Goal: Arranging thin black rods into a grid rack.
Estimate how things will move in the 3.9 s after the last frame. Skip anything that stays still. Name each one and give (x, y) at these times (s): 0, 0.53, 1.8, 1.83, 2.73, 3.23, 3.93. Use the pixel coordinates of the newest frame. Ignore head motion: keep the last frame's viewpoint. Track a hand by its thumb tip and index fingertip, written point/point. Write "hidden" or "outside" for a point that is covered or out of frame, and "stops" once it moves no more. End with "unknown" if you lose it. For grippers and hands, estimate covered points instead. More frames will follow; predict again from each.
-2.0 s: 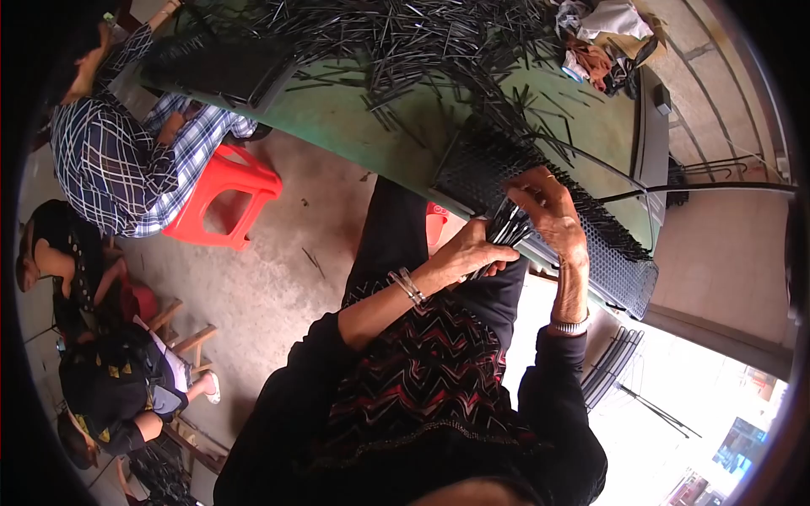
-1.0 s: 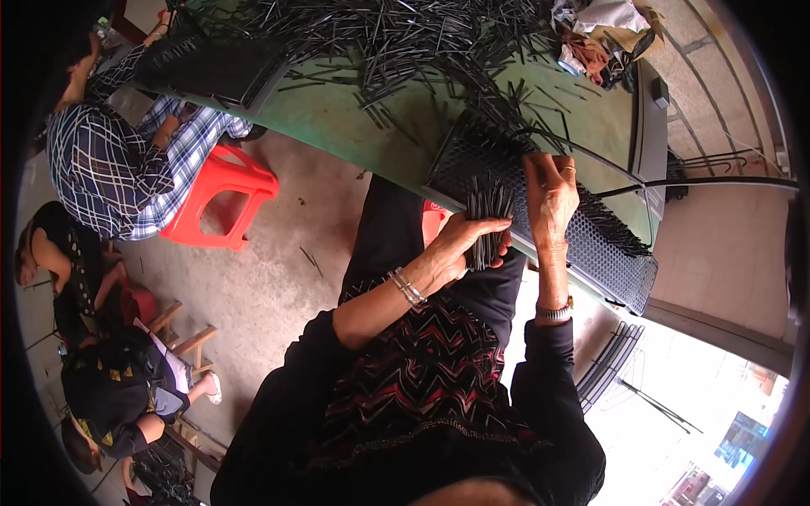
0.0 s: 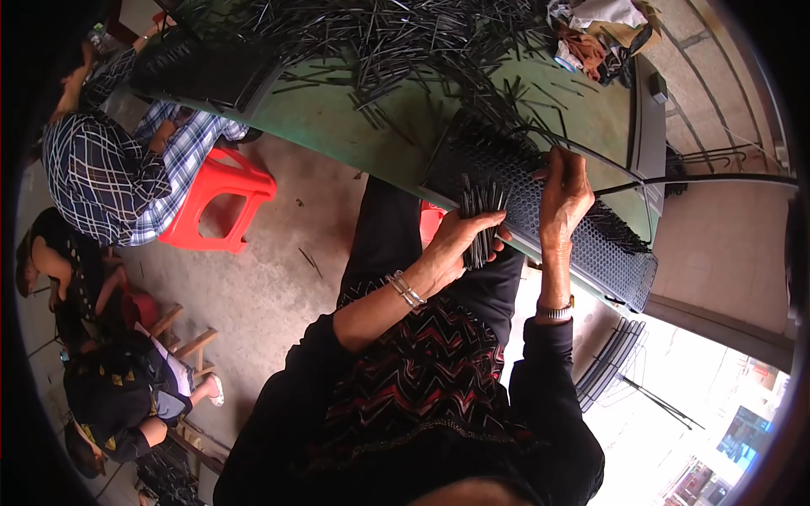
right hand: (556, 155)/(553, 152) (529, 161)/(534, 147) (570, 159)/(568, 155) (569, 158)/(568, 155) (566, 157)/(565, 150) (567, 155)/(566, 147) (553, 160)/(551, 153)

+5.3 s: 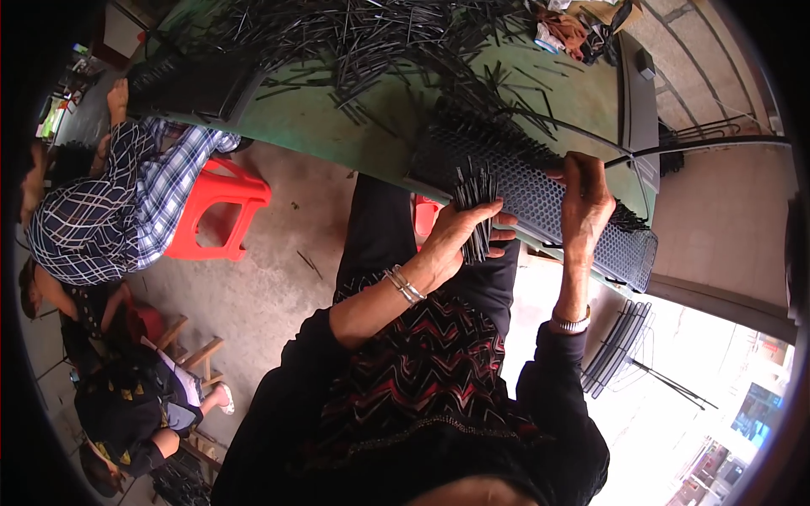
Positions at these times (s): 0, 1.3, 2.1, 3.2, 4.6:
bundle of thin black rods: (476, 213) (480, 216) (471, 214) (482, 230) (484, 227)
left hand: (498, 200)/(501, 205) (505, 210)/(506, 214) (494, 199)/(494, 209) (504, 222)/(504, 231) (509, 219)/(509, 229)
right hand: (570, 161)/(568, 157) (524, 188)/(522, 176) (575, 184)/(566, 183) (569, 168)/(566, 161) (540, 207)/(537, 206)

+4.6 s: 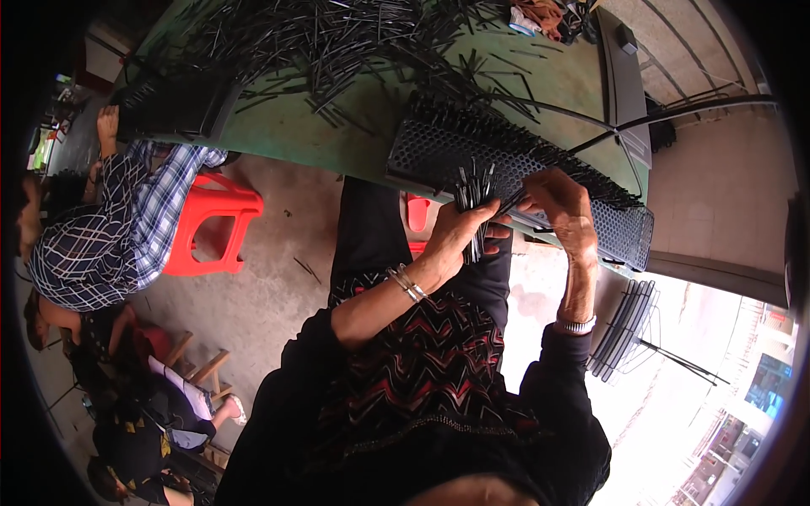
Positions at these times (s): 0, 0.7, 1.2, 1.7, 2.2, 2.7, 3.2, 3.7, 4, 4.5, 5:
bundle of thin black rods: (476, 210) (479, 219) (480, 218) (481, 219) (484, 223) (481, 226) (486, 227) stops
left hand: (500, 200)/(502, 210) (497, 210)/(499, 219) (500, 209)/(499, 224) (500, 207)/(503, 219) (503, 214)/(508, 220) (501, 212)/(502, 219) (502, 213)/(504, 224) (509, 216)/(511, 231) (510, 214)/(514, 224) (515, 219)/(514, 229) (512, 213)/(515, 222)
right hand: (532, 185)/(528, 185) (558, 160)/(559, 154) (548, 155)/(547, 149) (535, 161)/(537, 140) (529, 197)/(525, 194) (573, 162)/(571, 159) (565, 160)/(564, 154) (549, 165)/(551, 155) (550, 171)/(554, 156) (531, 198)/(531, 201) (545, 198)/(543, 201)

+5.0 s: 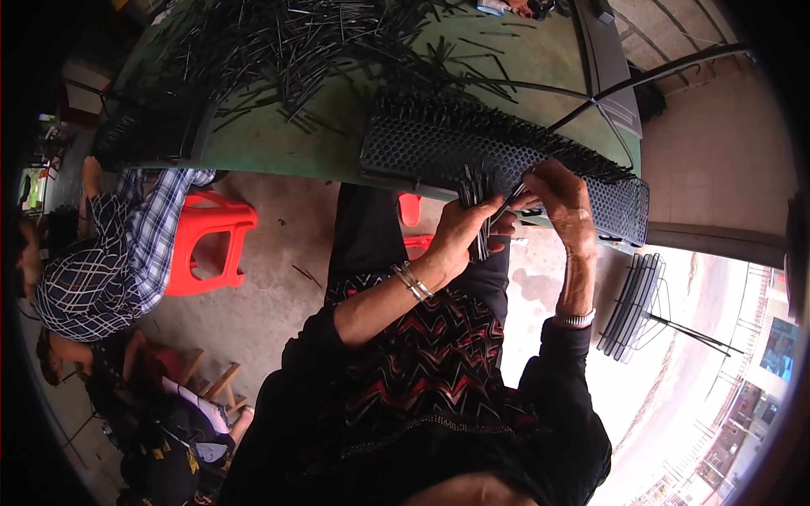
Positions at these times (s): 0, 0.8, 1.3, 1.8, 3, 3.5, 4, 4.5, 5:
bundle of thin black rods: (477, 211) (483, 216) (485, 214) (485, 213) (486, 220) stops
left hand: (500, 196)/(505, 204) (499, 203)/(504, 209) (503, 201)/(507, 211) (507, 198)/(510, 210) (502, 204)/(506, 215) (505, 202)/(512, 213) (511, 205)/(517, 214) (521, 208)/(525, 214) (514, 203)/(517, 210)
right hand: (533, 176)/(531, 179) (568, 141)/(567, 138) (552, 143)/(553, 137) (528, 170)/(525, 170) (579, 154)/(577, 146) (562, 155)/(561, 144) (553, 150)/(557, 128) (537, 192)/(531, 192) (598, 162)/(593, 154)

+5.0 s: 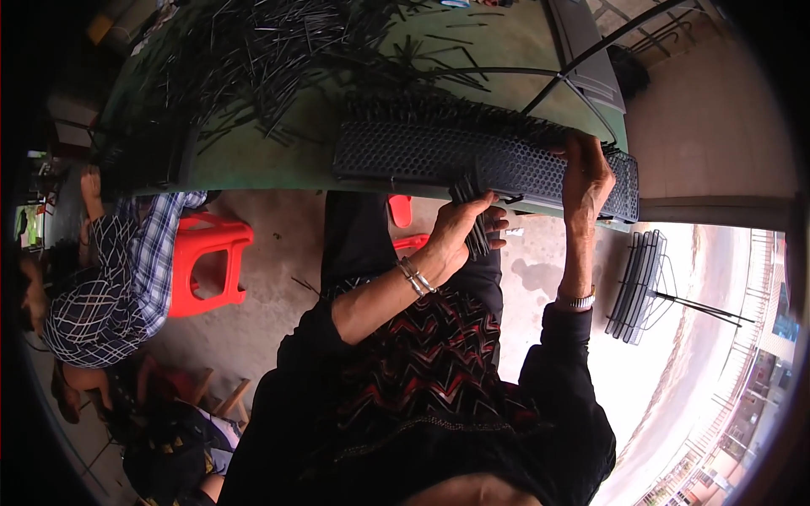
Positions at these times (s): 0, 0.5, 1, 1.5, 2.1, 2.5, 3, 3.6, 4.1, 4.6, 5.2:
bundle of thin black rods: (471, 213) (471, 213) (479, 213) (491, 213) (493, 209) (494, 217) (494, 217) (495, 220) (489, 216) (491, 216) (495, 214)
left hand: (490, 193)/(496, 200) (485, 195)/(491, 201) (500, 194)/(510, 204) (517, 207)/(519, 215) (516, 192)/(520, 200) (512, 201)/(518, 208) (505, 196)/(516, 202) (506, 196)/(515, 202) (503, 196)/(510, 207) (506, 194)/(514, 207) (515, 196)/(523, 209)
right hand: (572, 140)/(566, 133) (555, 136)/(550, 127) (537, 147)/(542, 129) (523, 185)/(522, 190) (557, 176)/(550, 174) (590, 136)/(586, 131) (578, 128)/(576, 122) (569, 134)/(570, 128) (563, 133)/(563, 129) (557, 136)/(554, 126) (542, 171)/(539, 165)

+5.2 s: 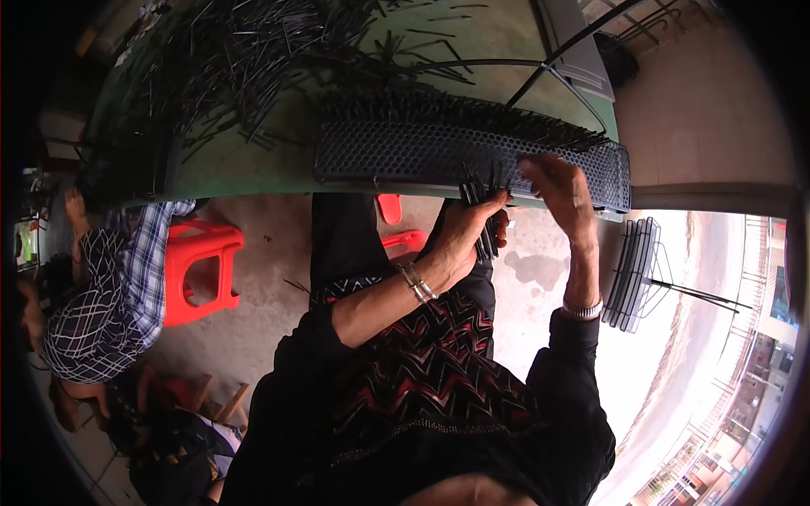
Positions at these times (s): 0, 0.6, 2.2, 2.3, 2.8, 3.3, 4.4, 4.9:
bundle of thin black rods: (482, 211) (488, 192) (501, 216) (500, 216) (501, 216) (504, 216) stops
left hand: (502, 192)/(511, 205) (484, 151)/(494, 162) (522, 195)/(530, 209) (519, 194)/(528, 207) (523, 198)/(531, 209) (526, 198)/(533, 209) (537, 212)/(540, 212) (538, 213)/(540, 217)
right hand: (529, 165)/(527, 159) (556, 159)/(551, 160) (573, 138)/(573, 128) (562, 149)/(562, 136) (581, 145)/(578, 133) (575, 139)/(576, 128) (547, 182)/(537, 182) (552, 198)/(545, 195)

